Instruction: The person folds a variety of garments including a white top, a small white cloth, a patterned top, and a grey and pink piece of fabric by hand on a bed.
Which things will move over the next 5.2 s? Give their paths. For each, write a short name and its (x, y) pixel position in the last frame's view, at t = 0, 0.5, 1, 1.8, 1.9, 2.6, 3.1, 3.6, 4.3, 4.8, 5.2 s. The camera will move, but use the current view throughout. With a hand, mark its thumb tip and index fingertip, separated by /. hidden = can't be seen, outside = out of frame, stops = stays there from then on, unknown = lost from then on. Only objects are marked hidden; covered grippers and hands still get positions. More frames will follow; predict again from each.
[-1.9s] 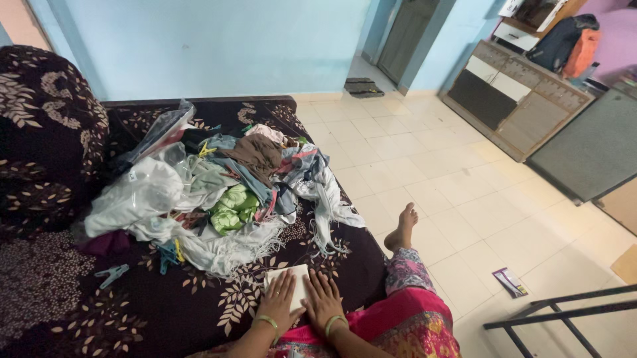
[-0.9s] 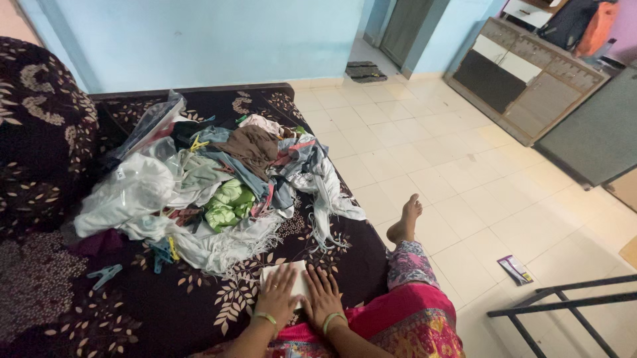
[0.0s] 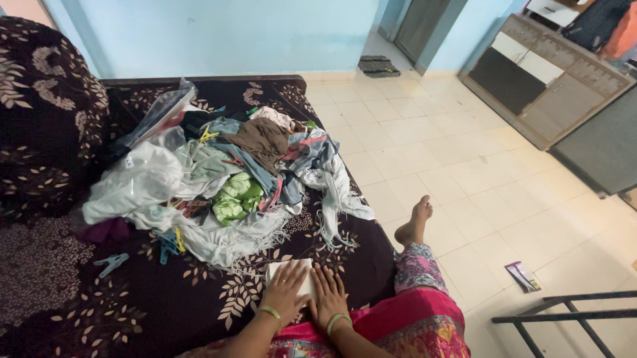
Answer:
small white cloth: (292, 280) (292, 280) (294, 286) (293, 263) (288, 258) (288, 258) (288, 258) (288, 258) (288, 258) (308, 240) (293, 259)
left hand: (311, 296)/(307, 267) (301, 278)/(292, 251) (284, 275)/(277, 258) (289, 311)/(294, 292) (293, 310)/(290, 289) (273, 301)/(282, 275) (270, 295)/(276, 268) (272, 296)/(272, 274) (269, 295)/(276, 267) (274, 269)/(269, 258) (276, 273)/(275, 262)
right hand: (309, 298)/(315, 270) (308, 296)/(316, 270) (305, 298)/(323, 267) (302, 300)/(323, 270) (302, 294)/(323, 264) (273, 258)/(279, 235) (286, 274)/(309, 251) (269, 270)/(271, 247) (286, 271)/(308, 250) (319, 247)/(324, 238) (279, 284)/(284, 263)

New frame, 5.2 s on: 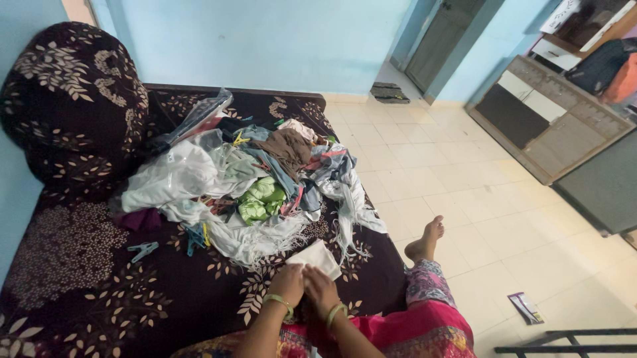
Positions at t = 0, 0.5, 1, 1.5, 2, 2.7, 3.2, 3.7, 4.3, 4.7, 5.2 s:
small white cloth: (316, 261) (311, 263) (311, 263) (325, 242) (315, 258) (310, 261) (314, 264) (315, 250) (308, 263) (302, 266) (302, 266)
left hand: (298, 273)/(297, 263) (291, 299)/(299, 274) (295, 294)/(300, 270) (297, 263)/(290, 255) (294, 290)/(300, 272) (294, 292)/(301, 272) (294, 292)/(300, 272) (298, 279)/(297, 268) (289, 295)/(290, 270) (295, 295)/(293, 269) (297, 293)/(293, 267)
right hand: (302, 283)/(306, 265) (300, 265)/(304, 244) (318, 272)/(336, 258) (331, 259)/(333, 251) (305, 269)/(306, 261) (307, 275)/(331, 254) (321, 280)/(347, 270) (325, 256)/(333, 247) (286, 273)/(283, 255) (295, 256)/(303, 235) (310, 276)/(326, 256)

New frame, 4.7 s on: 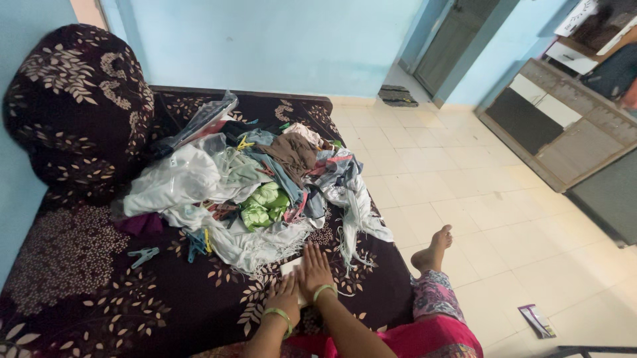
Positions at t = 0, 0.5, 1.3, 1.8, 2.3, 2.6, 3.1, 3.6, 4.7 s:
small white cloth: (300, 274) (300, 274) (300, 274) (300, 274) (303, 277) (290, 271) (143, 265) outside outside
left hand: (297, 305)/(296, 278) (299, 303)/(296, 276) (309, 296)/(295, 269) (306, 287)/(287, 261) (298, 283)/(275, 269) (283, 270)/(266, 263) (126, 292)/(123, 284) outside outside
right hand: (298, 265)/(307, 244) (313, 286)/(329, 266) (315, 302)/(321, 278) (316, 302)/(322, 278) (313, 302)/(320, 277) (309, 308)/(328, 284) (311, 312)/(326, 283) (313, 334)/(320, 300) outside

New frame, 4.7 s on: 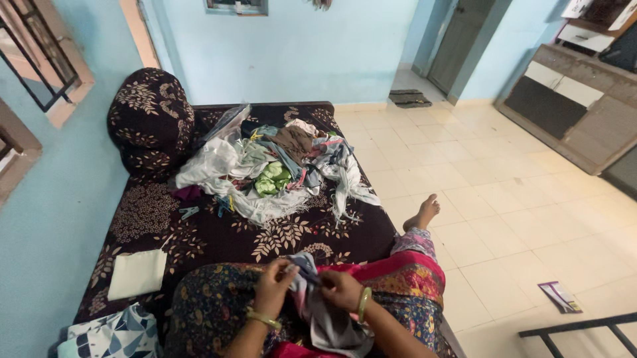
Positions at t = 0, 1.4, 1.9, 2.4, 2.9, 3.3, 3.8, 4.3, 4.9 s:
grey and pink fabric with hearts: (323, 308) (326, 318) (314, 209) (309, 190) (310, 209) (310, 210) (310, 220) (304, 215) (304, 215)
left hand: (296, 271)/(292, 267) (141, 341)/(155, 340) (213, 149)/(215, 149) (228, 206)/(231, 206) (253, 227)/(250, 225) (254, 231)/(255, 233) (267, 254)/(258, 252) (279, 260)/(271, 228) (281, 261)/(266, 226)
right hand: (317, 291)/(315, 279) (434, 297)/(429, 291) (432, 175)/(428, 171) (397, 218)/(393, 213) (382, 234)/(376, 232) (397, 226)/(390, 224) (384, 246)/(389, 244) (298, 246)/(298, 227) (349, 220)/(360, 208)

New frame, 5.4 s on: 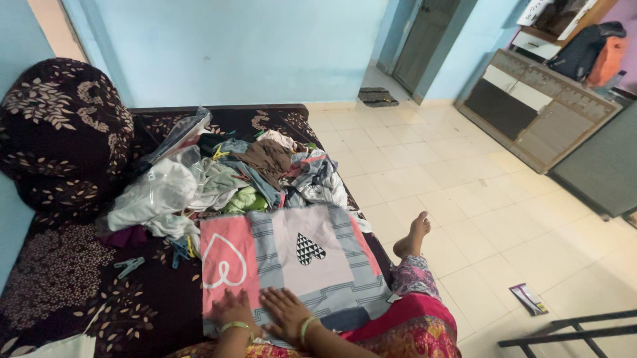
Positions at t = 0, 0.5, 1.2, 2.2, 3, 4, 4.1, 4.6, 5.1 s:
grey and pink fabric with hearts: (292, 266) (292, 266) (292, 266) (292, 266) (292, 266) (294, 242) (295, 246) (289, 273) (289, 286)
left hand: (262, 337)/(242, 287) (260, 335)/(241, 289) (260, 326)/(242, 288) (280, 312)/(271, 278) (238, 290)/(209, 276) (205, 248)/(199, 231) (203, 249)/(197, 233) (189, 251)/(189, 245) (219, 284)/(207, 274)
right hand: (267, 327)/(264, 296) (348, 260)/(364, 244) (331, 262)/(340, 242) (335, 267)/(352, 251) (335, 264)/(351, 248) (389, 240)/(421, 213) (391, 238)/(393, 225) (391, 233)/(391, 227) (355, 252)/(359, 253)

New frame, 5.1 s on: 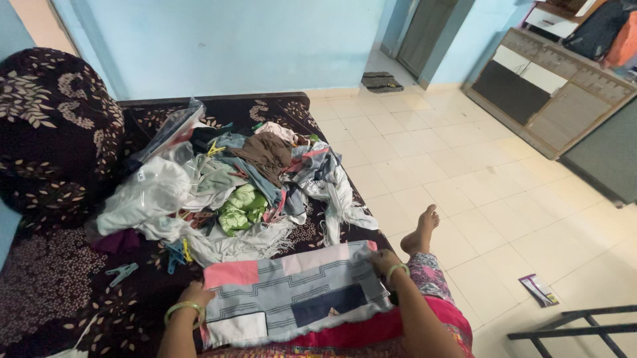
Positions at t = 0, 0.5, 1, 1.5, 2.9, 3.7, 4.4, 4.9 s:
grey and pink fabric with hearts: (294, 290) (294, 276) (291, 279) (294, 281) (313, 285) (319, 281) (313, 277) (302, 238)
left hand: (219, 289)/(207, 277) (222, 280)/(217, 270) (243, 317)/(242, 308) (239, 305)/(239, 302) (228, 288)/(232, 282) (250, 334)/(250, 318) (197, 274)/(193, 267) (187, 270)/(186, 260)
right hand: (364, 253)/(368, 253) (378, 246)/(380, 239) (374, 282)/(372, 277) (381, 282)/(375, 276) (422, 243)/(419, 235) (420, 247)/(421, 239) (427, 238)/(421, 234) (417, 237)/(417, 233)

